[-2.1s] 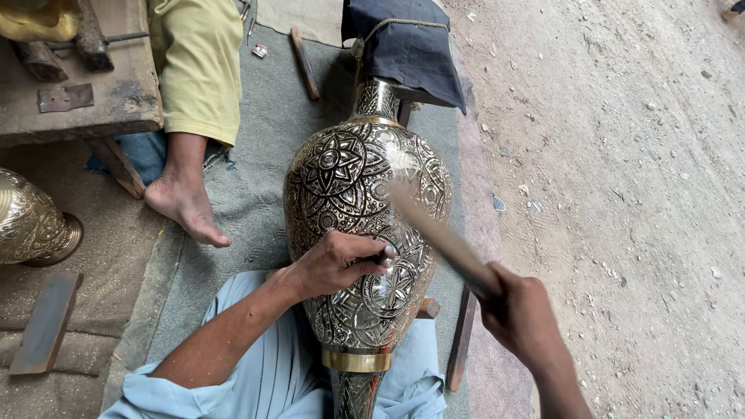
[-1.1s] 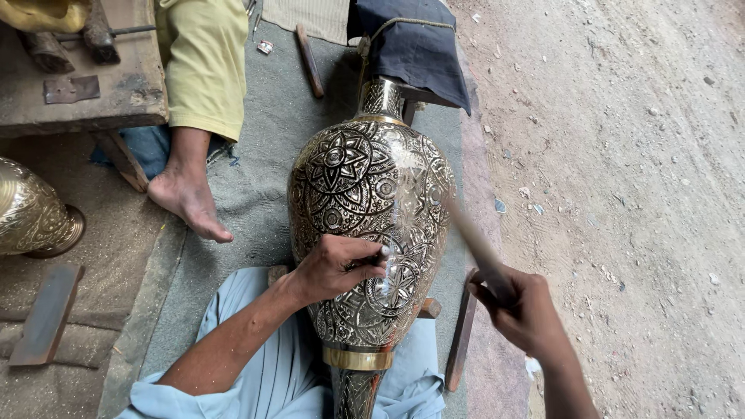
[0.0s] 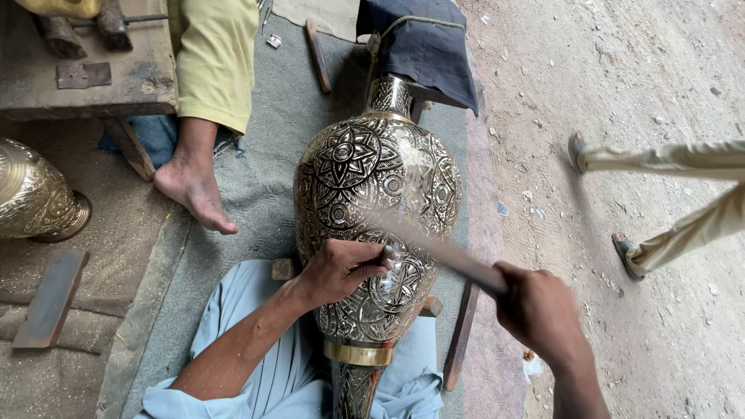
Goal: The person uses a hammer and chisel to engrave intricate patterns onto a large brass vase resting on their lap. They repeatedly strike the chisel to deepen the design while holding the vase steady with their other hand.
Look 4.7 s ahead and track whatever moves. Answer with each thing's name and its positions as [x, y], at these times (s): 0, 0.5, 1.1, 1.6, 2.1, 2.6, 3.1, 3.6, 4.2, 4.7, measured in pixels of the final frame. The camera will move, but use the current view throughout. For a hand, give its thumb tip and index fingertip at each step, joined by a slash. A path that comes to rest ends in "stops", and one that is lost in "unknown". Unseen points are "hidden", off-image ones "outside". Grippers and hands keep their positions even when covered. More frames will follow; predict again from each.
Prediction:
wooden mallet stick: [440, 251] [442, 254] [424, 257] [524, 226] [411, 235] [401, 258] [390, 269] [382, 249] [392, 264] [448, 259]
small metal chisel: [385, 254] [375, 256] [370, 263] [362, 262] [365, 259] [363, 269] [362, 271] [361, 272] [368, 228] [374, 189]
left hand: [387, 272]/[390, 255] [382, 273]/[378, 262] [375, 275]/[374, 263] [372, 273]/[370, 258] [374, 276]/[372, 262] [371, 277]/[370, 265] [373, 281]/[372, 268] [374, 283]/[374, 270] [370, 287]/[370, 275] [386, 206]/[384, 195]
right hand: [496, 289]/[485, 281] [494, 291]/[484, 283] [503, 292]/[492, 286] [507, 278]/[514, 270] [483, 274]/[478, 276] [487, 278]/[482, 277] [476, 283]/[463, 276] [472, 278]/[465, 274] [470, 293]/[467, 283] [448, 301]/[461, 305]

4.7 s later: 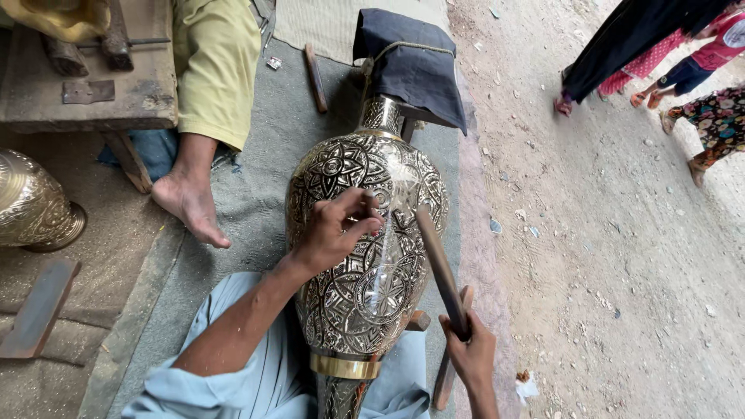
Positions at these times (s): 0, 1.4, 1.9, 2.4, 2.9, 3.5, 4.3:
wooden mallet stick: [442, 274] [506, 246] [460, 235] [488, 224] [461, 244] [482, 223] [458, 209]
small metal chisel: [368, 203] [403, 222] [404, 220] [404, 220] [402, 218] [396, 223] [390, 223]
left hand: [379, 219]/[378, 208] [400, 238]/[404, 231] [397, 239]/[407, 227] [396, 240]/[404, 229] [395, 241]/[403, 225] [394, 242]/[403, 230] [391, 243]/[397, 232]
right hand: [442, 315]/[455, 320] [477, 303]/[481, 298] [473, 288]/[477, 286] [480, 288]/[484, 289] [481, 289]/[483, 285] [488, 286]/[487, 278] [481, 268]/[478, 258]

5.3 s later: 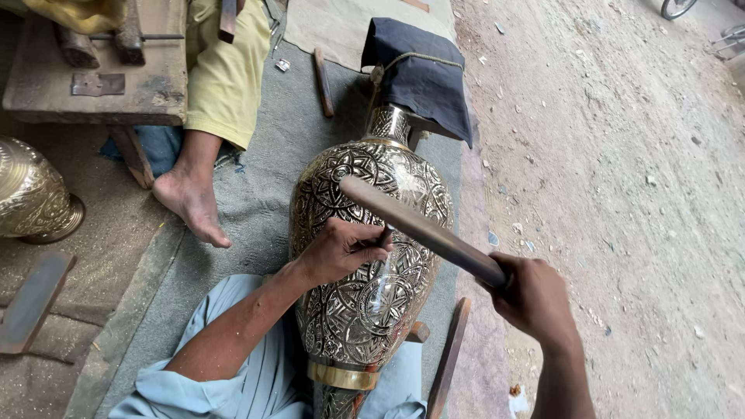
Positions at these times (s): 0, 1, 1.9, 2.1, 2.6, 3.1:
wooden mallet stick: [427, 234] [505, 224] [629, 225] [428, 244] [412, 231] [411, 228]
small metal chisel: [385, 236] [339, 209] [381, 241] [379, 242] [378, 242] [371, 242]
left hand: [388, 254]/[393, 241] [354, 223]/[353, 219] [386, 260]/[381, 249] [387, 260]/[383, 251] [384, 260]/[383, 253] [381, 260]/[379, 251]
right hand: [486, 281]/[477, 270] [487, 277]/[494, 272] [506, 265]/[517, 271] [469, 268]/[473, 260] [460, 264]/[454, 258] [458, 264]/[452, 256]

